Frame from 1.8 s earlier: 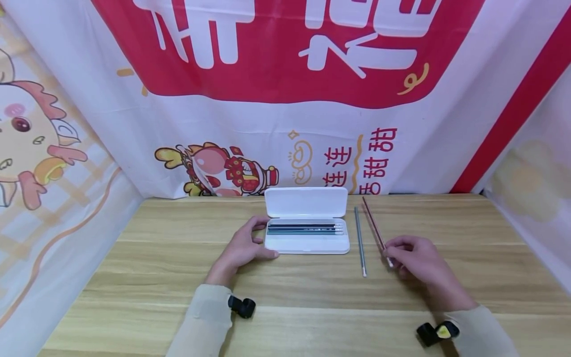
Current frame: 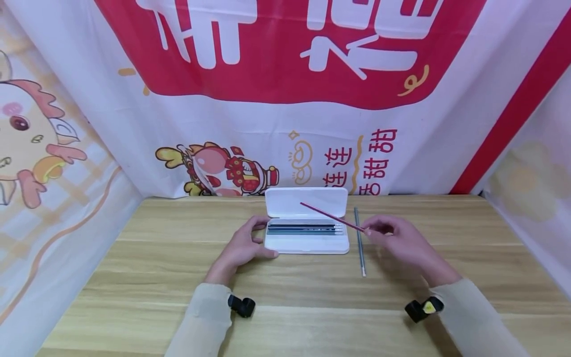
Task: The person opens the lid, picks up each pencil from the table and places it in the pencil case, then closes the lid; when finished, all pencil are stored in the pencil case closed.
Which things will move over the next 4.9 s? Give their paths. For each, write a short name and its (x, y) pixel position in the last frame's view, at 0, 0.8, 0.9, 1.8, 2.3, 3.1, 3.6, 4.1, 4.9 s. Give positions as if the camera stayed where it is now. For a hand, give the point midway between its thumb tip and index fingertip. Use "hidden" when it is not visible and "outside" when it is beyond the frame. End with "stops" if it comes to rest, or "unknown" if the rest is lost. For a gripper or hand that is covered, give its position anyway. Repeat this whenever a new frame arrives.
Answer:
red pencil: (335, 218) (303, 224) stops
right hand: (357, 228) (327, 224) (325, 223) (324, 222) (327, 221) (345, 209) (358, 221) (362, 239) (364, 248)

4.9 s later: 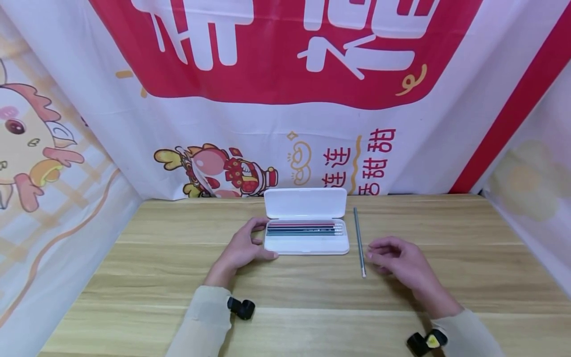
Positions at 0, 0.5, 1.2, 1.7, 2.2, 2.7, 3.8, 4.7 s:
light teal pencil: (360, 242) (363, 243) (361, 241) (362, 243) (365, 241) (365, 237) (348, 199) (311, 218)
right hand: (363, 248) (360, 253) (364, 261) (367, 259) (371, 251) (373, 249) (370, 215) (340, 218)

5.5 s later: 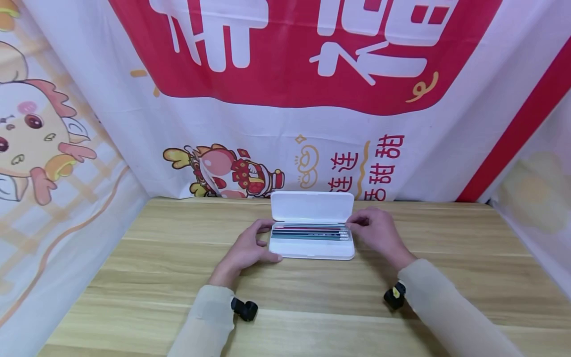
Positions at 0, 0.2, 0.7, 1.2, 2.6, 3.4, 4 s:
white hinged pencil case: (312, 225) (312, 225) (312, 226) (312, 225) (312, 225) (312, 227) (311, 237)
right hand: (344, 224) (341, 224) (337, 222) (341, 223) (348, 219) (347, 211) (347, 220)

